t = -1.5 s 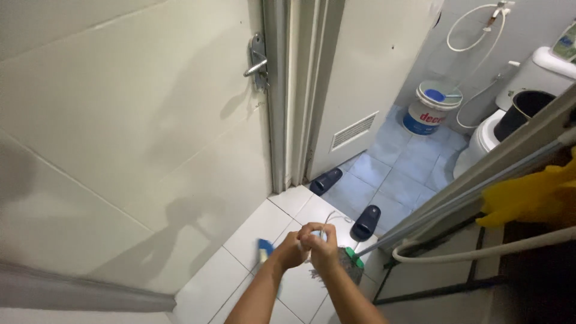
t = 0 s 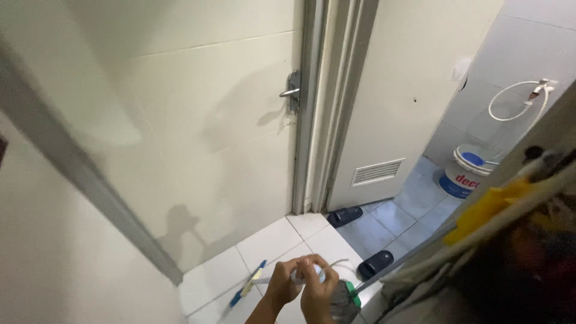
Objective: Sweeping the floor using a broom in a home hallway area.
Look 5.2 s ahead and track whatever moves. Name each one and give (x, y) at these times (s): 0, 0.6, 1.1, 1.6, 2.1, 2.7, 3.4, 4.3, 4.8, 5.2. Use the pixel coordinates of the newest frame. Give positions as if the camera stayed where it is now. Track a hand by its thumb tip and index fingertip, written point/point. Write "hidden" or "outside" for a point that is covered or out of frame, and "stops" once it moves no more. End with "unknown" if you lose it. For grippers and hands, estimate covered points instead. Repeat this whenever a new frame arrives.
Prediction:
blue-bristled broom with long handle: (275, 280) (289, 272) (237, 276) outside outside outside hidden hidden hidden hidden
left hand: (312, 271)/(309, 267) (303, 273)/(303, 274) (257, 303)/(259, 302) outside outside unknown
right hand: (308, 258)/(301, 267) (285, 248)/(285, 252) (232, 263)/(235, 267) (290, 310)/(294, 318) outside unknown

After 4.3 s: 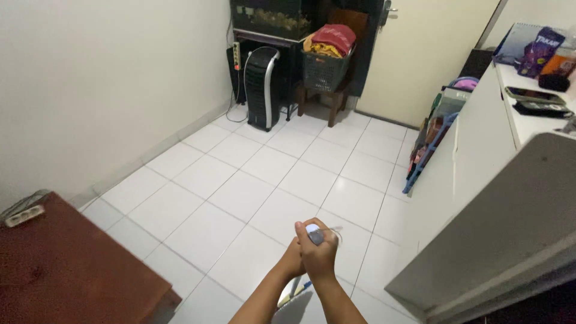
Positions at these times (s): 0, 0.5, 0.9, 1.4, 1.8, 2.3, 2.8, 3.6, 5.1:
blue-bristled broom with long handle: (301, 270) (295, 172) (286, 137) (288, 101) (280, 77) (259, 53) (236, 47) (179, 25) (137, 26)
left hand: (324, 252)/(323, 248) (307, 159)/(307, 159) (293, 124)/(295, 126) (290, 92)/(290, 97) (281, 66)/(280, 70) (259, 45)/(259, 49) (234, 40)/(234, 42) (175, 21)/(172, 20) (131, 30)/(123, 32)
right hand: (300, 220)/(301, 234) (288, 140)/(292, 139) (282, 97)/(285, 99) (280, 68)/(284, 68) (271, 46)/(274, 47) (250, 30)/(251, 30) (226, 24)/(227, 25) (164, 3)/(164, 3) (122, 11)/(126, 14)

